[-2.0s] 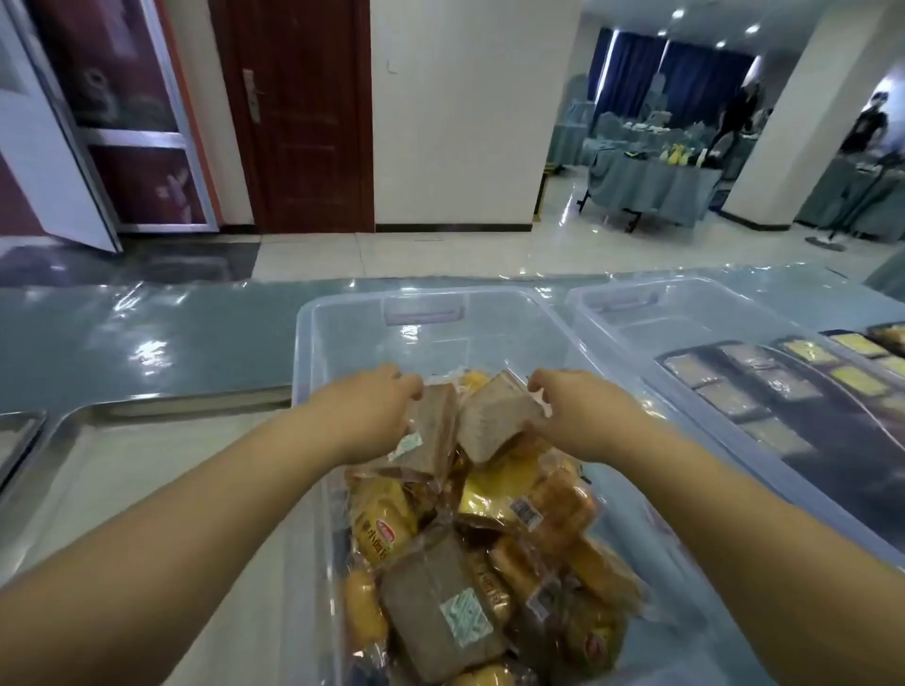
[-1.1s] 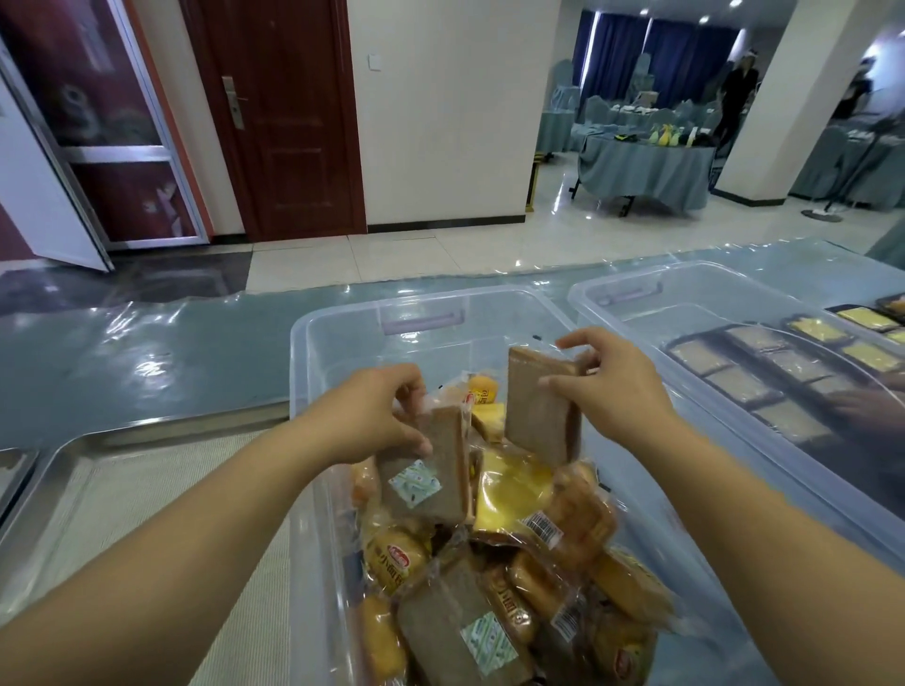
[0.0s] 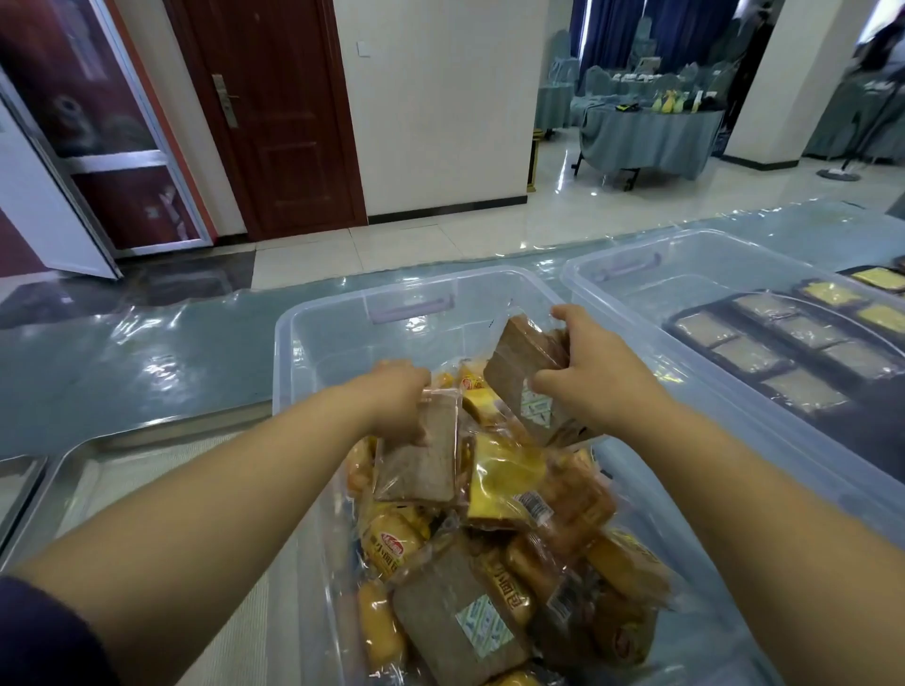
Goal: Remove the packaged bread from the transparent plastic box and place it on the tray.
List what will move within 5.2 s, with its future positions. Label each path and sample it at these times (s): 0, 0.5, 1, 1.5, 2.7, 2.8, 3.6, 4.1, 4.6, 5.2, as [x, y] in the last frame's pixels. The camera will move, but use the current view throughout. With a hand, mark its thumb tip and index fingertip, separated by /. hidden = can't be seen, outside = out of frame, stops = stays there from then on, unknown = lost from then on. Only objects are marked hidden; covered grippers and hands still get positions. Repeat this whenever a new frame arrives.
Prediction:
brown bread slice packets: [529, 375] [528, 373] [517, 383] [525, 320] [60, 523] [100, 522] [166, 544] [213, 486] [154, 536] [269, 418]
brown bread slice packets: [420, 450] [466, 471] [452, 609] [444, 447] outside [7, 595] [131, 568] [172, 501] [115, 559] [231, 427]
left hand: [432, 436]/[428, 386] [458, 448]/[453, 404] [457, 595]/[465, 538] [435, 441]/[415, 388] outside outside [137, 576]/[133, 548] [171, 487]/[178, 475] [125, 557]/[112, 540] [226, 430]/[235, 418]
right hand: [531, 376]/[547, 301] [537, 366]/[545, 313] [525, 379]/[531, 320] [523, 324]/[553, 233] [64, 528]/[71, 446] [100, 534]/[107, 459] [174, 545]/[159, 524] [202, 473]/[219, 449] [136, 553]/[153, 507] [249, 434]/[279, 418]

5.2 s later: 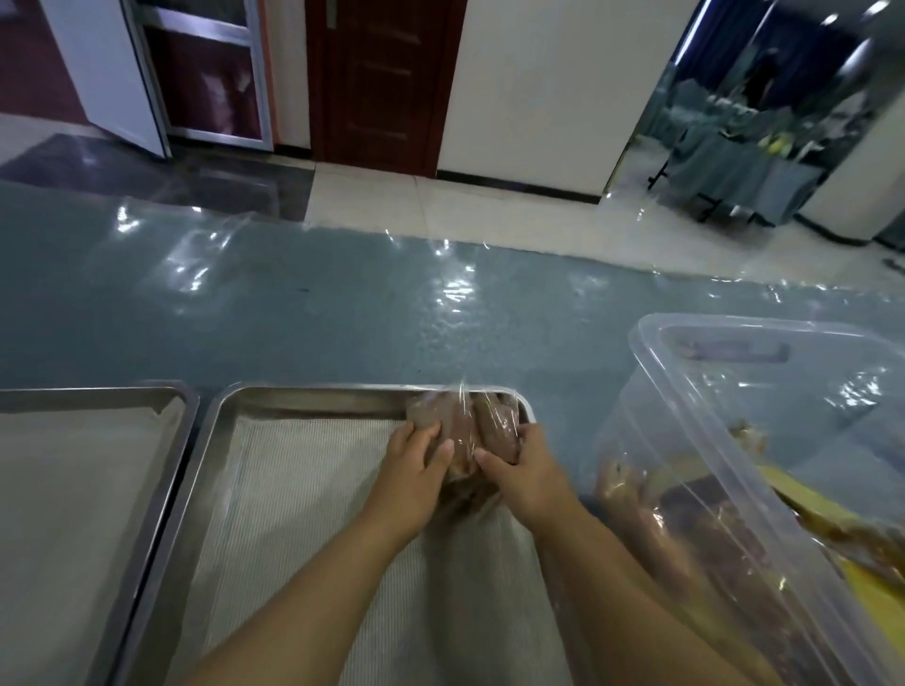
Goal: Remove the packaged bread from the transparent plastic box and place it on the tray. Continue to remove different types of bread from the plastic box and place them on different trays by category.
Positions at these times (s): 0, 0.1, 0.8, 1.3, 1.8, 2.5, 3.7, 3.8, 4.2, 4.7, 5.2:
brown bread slice packets: [495, 431] [501, 435] [505, 464] stops
brown bread slice packets: [444, 429] [449, 435] [474, 467] stops
yellow toast packets: [900, 638] [900, 638] [900, 638] [900, 638] [900, 638] outside outside [858, 463] [786, 469] [781, 462] outside
small wrapped bread rolls: hidden hidden hidden [790, 572] [790, 572] [805, 581] [769, 564] [758, 558] [725, 552] [719, 554] [745, 542]
left hand: [446, 434]/[437, 413] [449, 442]/[444, 419] [440, 506]/[417, 517] outside/[904, 609] outside/[872, 625] outside/[871, 662] [858, 586]/[814, 548] [844, 580]/[802, 531] [775, 597]/[758, 509] [773, 596]/[755, 502] [830, 620]/[786, 523]
right hand: [473, 447]/[501, 433] [491, 449]/[523, 443] [553, 498]/[560, 430] outside outside outside outside outside/[872, 413] [817, 530]/[819, 506] [827, 497]/[802, 455] outside

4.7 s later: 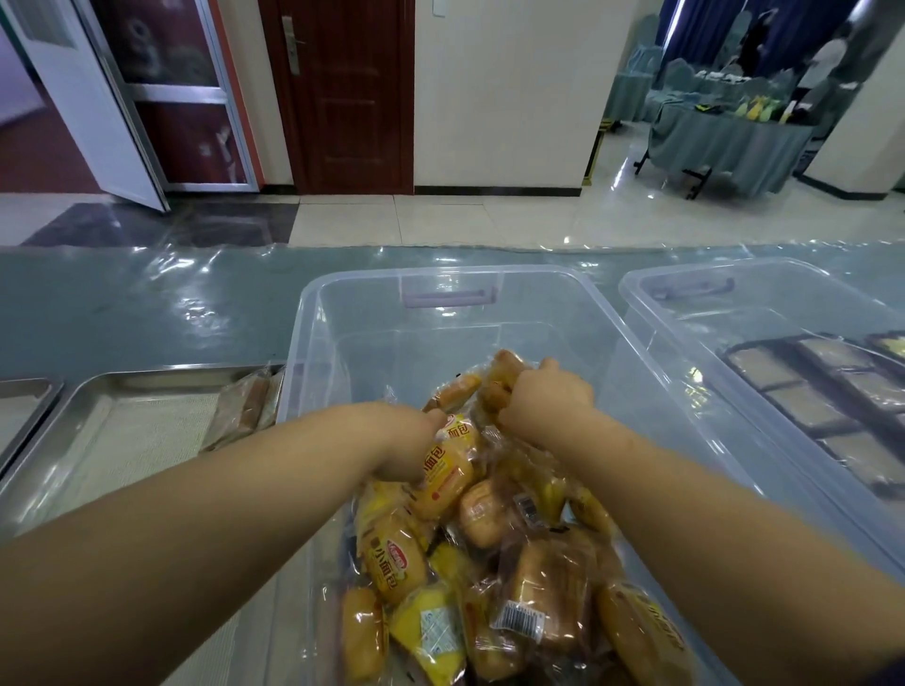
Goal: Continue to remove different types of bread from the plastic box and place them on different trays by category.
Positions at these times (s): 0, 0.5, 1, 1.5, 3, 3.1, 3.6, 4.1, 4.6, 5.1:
yellow toast packets: [501, 385] [539, 355] [540, 373] [537, 346] [117, 659] [124, 655] [61, 564] outside outside outside
small wrapped bread rolls: [447, 464] [461, 451] [458, 467] [485, 441] outside outside outside outside outside outside
left hand: [425, 478]/[447, 413] [452, 487]/[460, 426] [465, 485]/[473, 403] [489, 476]/[492, 393] outside outside outside outside outside outside
right hand: [512, 405]/[518, 377] [552, 347]/[572, 369] [548, 365]/[579, 388] [560, 345]/[572, 379] outside/[116, 604] outside/[145, 581] [2, 598]/[26, 562] outside outside outside

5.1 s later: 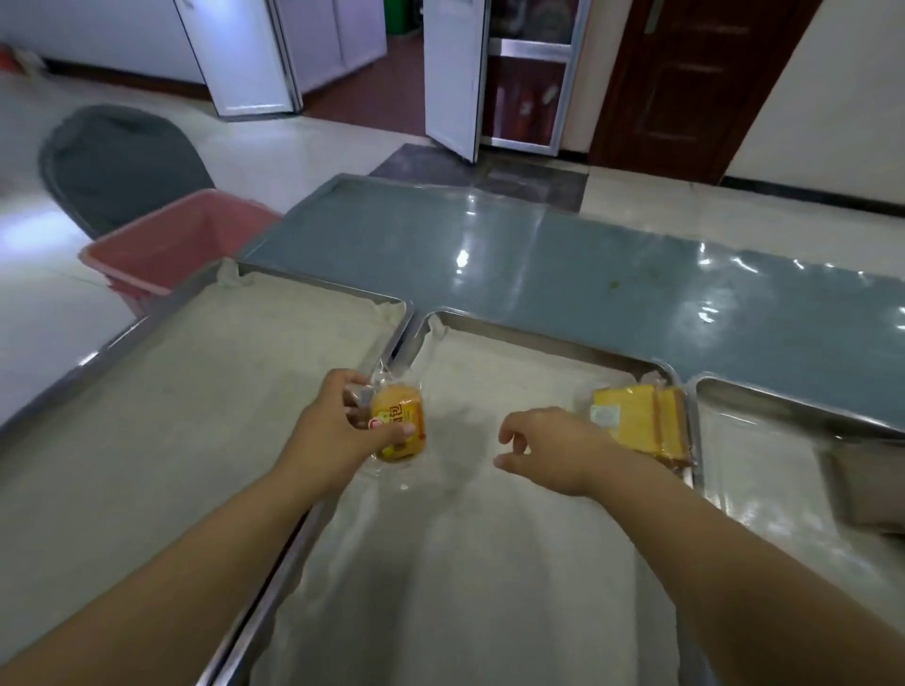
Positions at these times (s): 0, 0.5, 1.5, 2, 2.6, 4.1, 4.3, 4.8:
small wrapped bread rolls: [394, 420] [362, 326] [356, 345] stops
left hand: [412, 428]/[371, 380] [363, 343]/[353, 305] [509, 610]/[509, 550] outside outside outside outside outside
right hand: [490, 454]/[499, 437] [448, 415]/[460, 398] [705, 678]/[699, 600] outside unknown

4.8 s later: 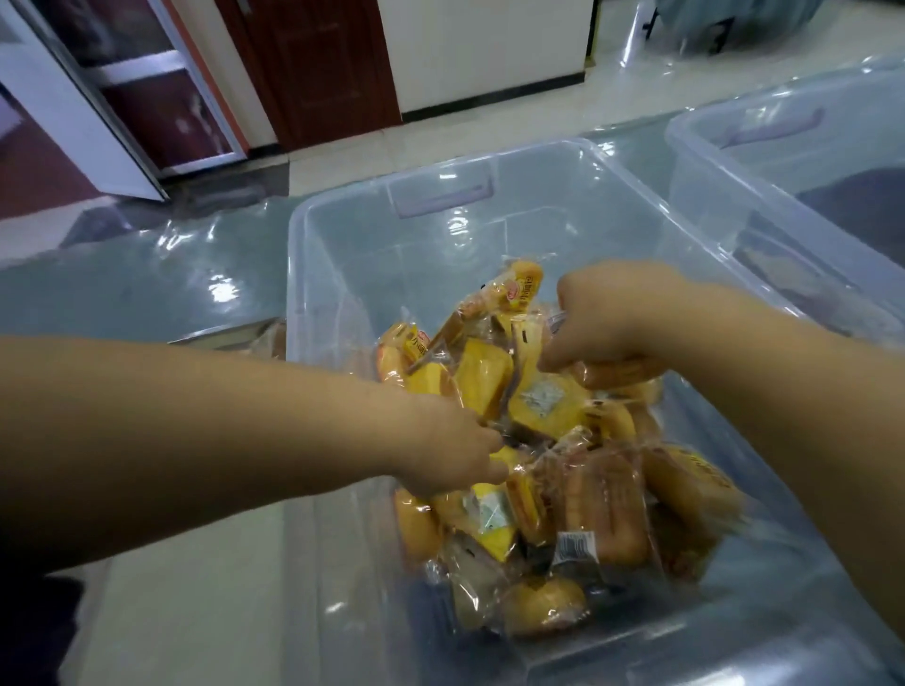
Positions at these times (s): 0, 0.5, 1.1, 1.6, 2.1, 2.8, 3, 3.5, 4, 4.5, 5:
small wrapped bread rolls: [430, 504] [432, 552] [452, 382] outside outside outside outside outside outside outside outside
clear packets of golden buns: [601, 365] [581, 365] [540, 250] [148, 364] outside outside outside outside outside outside outside
left hand: [433, 469]/[492, 464] [423, 547]/[469, 571] [452, 380]/[482, 357] outside outside outside outside outside outside outside outside
right hand: [530, 360]/[564, 328] [518, 360]/[561, 330] [494, 250]/[532, 215] [19, 403]/[99, 295] outside outside outside outside outside outside outside

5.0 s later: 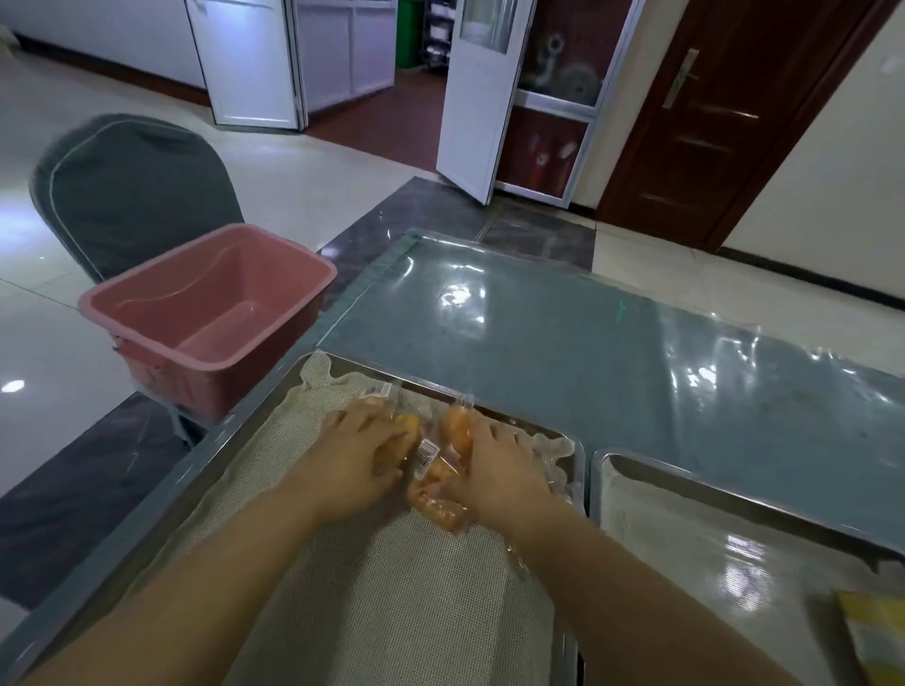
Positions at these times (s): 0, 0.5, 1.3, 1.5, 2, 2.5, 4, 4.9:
left hand: [404, 466]/[413, 412] [451, 563]/[447, 539] unknown
right hand: [432, 480]/[464, 409] [601, 584]/[604, 539] unknown

